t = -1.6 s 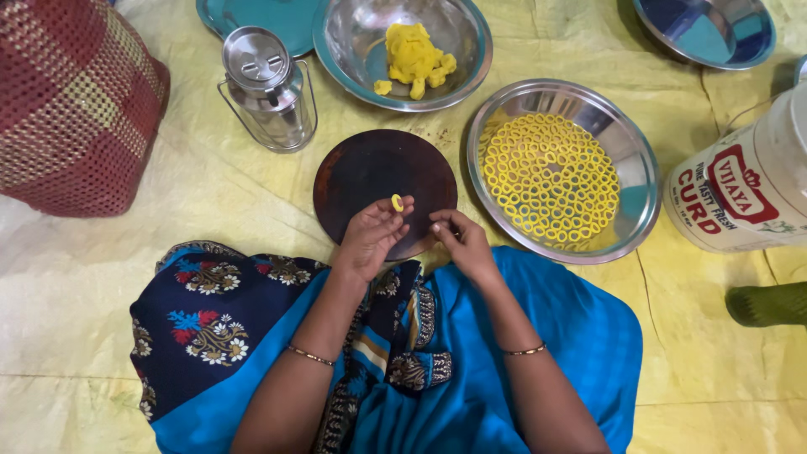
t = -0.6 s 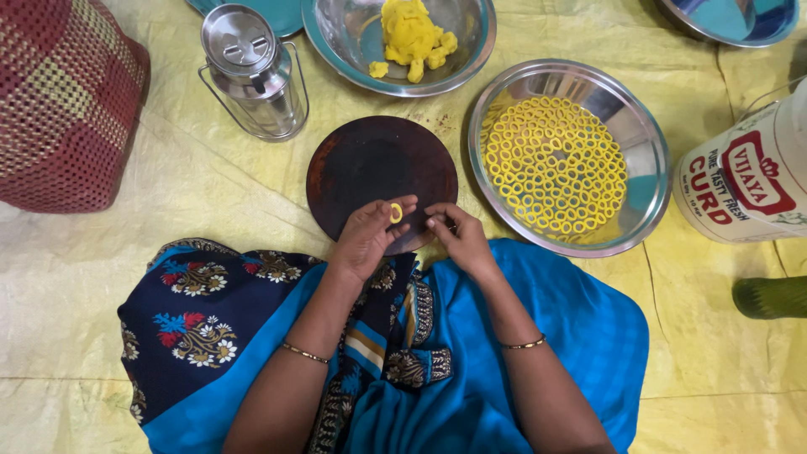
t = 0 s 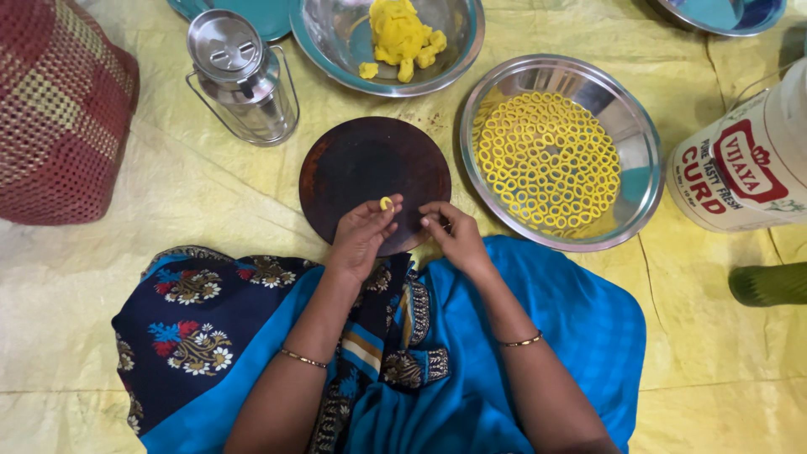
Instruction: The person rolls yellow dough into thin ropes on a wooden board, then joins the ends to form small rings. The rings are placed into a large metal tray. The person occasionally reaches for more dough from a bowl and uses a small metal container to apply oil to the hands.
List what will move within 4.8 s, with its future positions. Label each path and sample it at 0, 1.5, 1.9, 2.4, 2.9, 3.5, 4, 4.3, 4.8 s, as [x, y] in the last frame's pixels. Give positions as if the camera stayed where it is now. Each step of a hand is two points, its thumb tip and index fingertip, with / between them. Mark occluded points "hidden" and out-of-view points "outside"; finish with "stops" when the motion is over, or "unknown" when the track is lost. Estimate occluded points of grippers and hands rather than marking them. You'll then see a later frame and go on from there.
small yellow dough ring: [386, 204] [422, 212] [425, 209] [511, 153] [575, 140] [561, 151] hidden hidden hidden
left hand: [389, 213]/[391, 202] [421, 221]/[427, 216] [431, 238]/[425, 210] [404, 217]/[386, 186] [377, 194]/[352, 168] [377, 194]/[367, 175] [379, 193]/[372, 176] stops
right hand: [424, 223]/[422, 212] [429, 216]/[427, 209] [433, 213]/[431, 207] [508, 159]/[507, 154] [570, 148]/[575, 137] [557, 150]/[565, 144] [568, 147]/[562, 145] [572, 148]/[564, 142] [592, 158]/[582, 154]

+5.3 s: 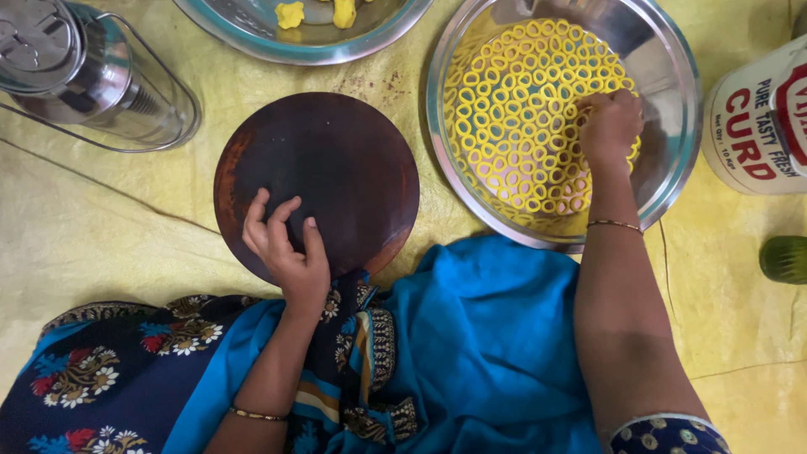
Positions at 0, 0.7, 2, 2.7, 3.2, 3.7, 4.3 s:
right hand: [598, 116]/[580, 109] [588, 122]/[575, 110] [570, 139]/[552, 132] [560, 134]/[541, 123] [559, 132]/[543, 124] [576, 125]/[559, 112] [572, 130]/[558, 117]

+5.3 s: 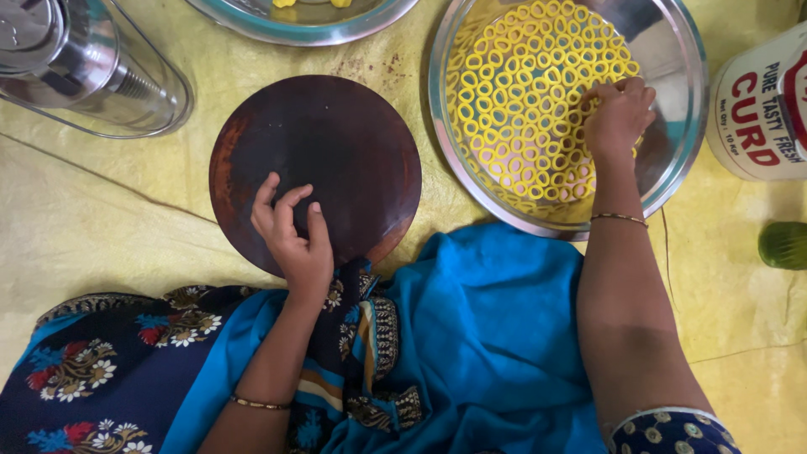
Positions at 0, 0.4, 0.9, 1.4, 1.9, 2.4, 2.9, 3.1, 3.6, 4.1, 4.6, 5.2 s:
round steel tray of dough rings: [567, 98] [567, 98] [567, 98] [567, 98] [567, 98] [567, 98] [567, 98] [567, 98] [567, 98] [557, 94] [551, 91] [551, 74]
left hand: [315, 206]/[311, 190] [315, 207]/[311, 192] [315, 208]/[311, 193] [316, 208]/[312, 194] [316, 208]/[313, 193] [318, 207]/[314, 192] [317, 207]/[313, 192] [315, 205]/[312, 191] [310, 204]/[312, 196] [324, 219]/[317, 220] [320, 224]/[312, 227] [314, 227]/[311, 223]
right hand: [601, 111]/[585, 101] [602, 109]/[587, 98] [602, 110]/[590, 99] [580, 108]/[581, 97] [588, 104]/[574, 100] [595, 108]/[580, 99] [602, 104]/[587, 96] [600, 105]/[583, 99] [662, 130]/[671, 116] [637, 177]/[660, 174] [616, 168]/[618, 172] [607, 162]/[613, 151]

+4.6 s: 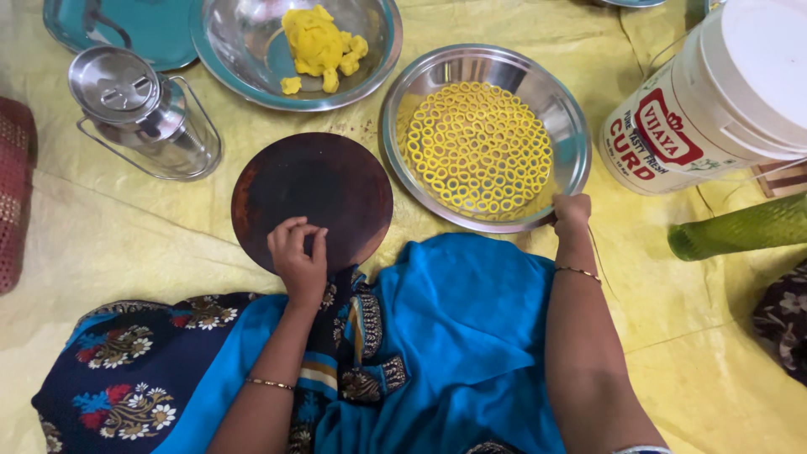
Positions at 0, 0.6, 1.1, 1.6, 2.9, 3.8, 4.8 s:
round steel tray of dough rings: [487, 137] [484, 126] [481, 101] [486, 76] [451, 0] stops
steel oil can with wire handle: [156, 127] [156, 127] [156, 127] [156, 127] [156, 127] [139, 156] [92, 174]
round steel can lid: [115, 84] [115, 84] [115, 84] [115, 84] [115, 84] [93, 115] [26, 136]
oblong scalloped steel tray: [124, 25] [124, 25] [124, 25] [124, 25] [124, 25] [124, 25] [142, 33]
left hand: [321, 230]/[315, 232] [317, 233]/[314, 230] [317, 229]/[312, 219] [321, 221]/[320, 213] [275, 199]/[270, 190] [55, 155]/[63, 158] [171, 91]/[172, 93]
right hand: [553, 196]/[556, 200] [545, 192]/[548, 185] [516, 179]/[519, 171] [514, 153]/[516, 147] [424, 177]/[428, 161] stops

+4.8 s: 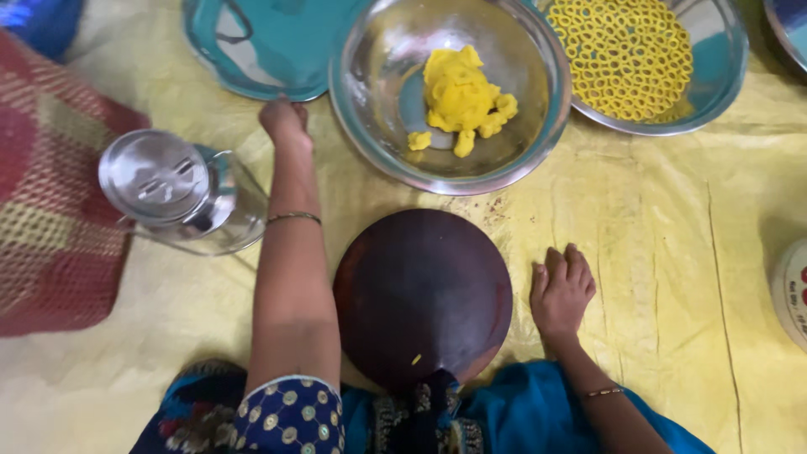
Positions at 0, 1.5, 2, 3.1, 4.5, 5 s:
oblong scalloped steel tray: [271, 38] [398, 65] [677, 381] [659, 325] [489, 106] [232, 15]
left hand: [286, 98]/[286, 100] [343, 184]/[336, 170] [500, 333]/[503, 338] [567, 319]/[558, 301] [386, 191]/[382, 179] [263, 60]/[265, 53]
right hand: [540, 267]/[553, 250] [532, 281]/[548, 263] outside [698, 394]/[708, 384] [708, 385]/[750, 380] [594, 200]/[619, 169]

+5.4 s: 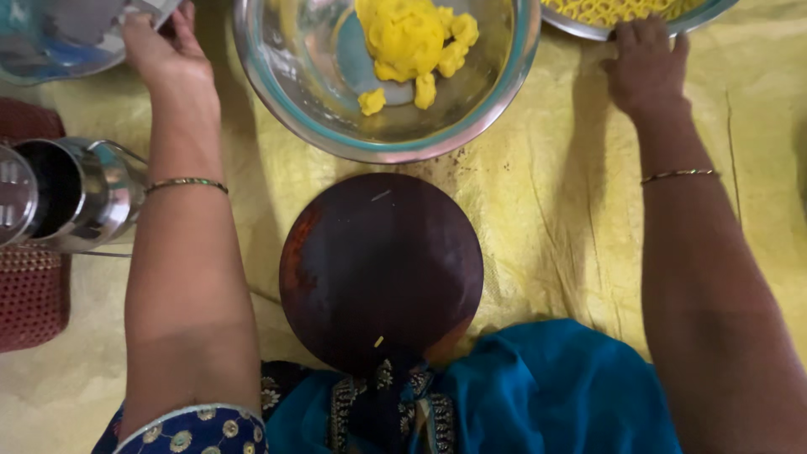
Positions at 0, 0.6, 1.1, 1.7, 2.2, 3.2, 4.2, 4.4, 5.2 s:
round steel tray of dough rings: [630, 10] [676, 64] [659, 170] [655, 206] [642, 234] [644, 203] stops
round steel can lid: [10, 194] [10, 194] [10, 194] [10, 194] [39, 225] [31, 213] stops
oblong scalloped steel tray: [69, 28] [118, 52] [128, 26] [148, 52] [171, 62] stops
small lump of yellow dough: [372, 101] [372, 101] [372, 101] [372, 101] [372, 101] [372, 101] [372, 101] [379, 111] [332, 316]
left hand: [138, 14]/[152, 4] [180, 47]/[195, 42] [182, 56]/[192, 55] [249, 92]/[259, 90] [128, 267]/[88, 271] [369, 367]/[366, 369] [371, 288]/[366, 280] [369, 285]/[369, 277] [330, 279]/[346, 274]
right hand: [603, 66]/[621, 28] [652, 175]/[647, 166] [626, 306]/[619, 291] [590, 348]/[604, 326] [569, 329]/[575, 311] [487, 362]/[488, 351] [404, 91]/[429, 80] [375, 130]/[362, 109] [329, 360]/[322, 347]

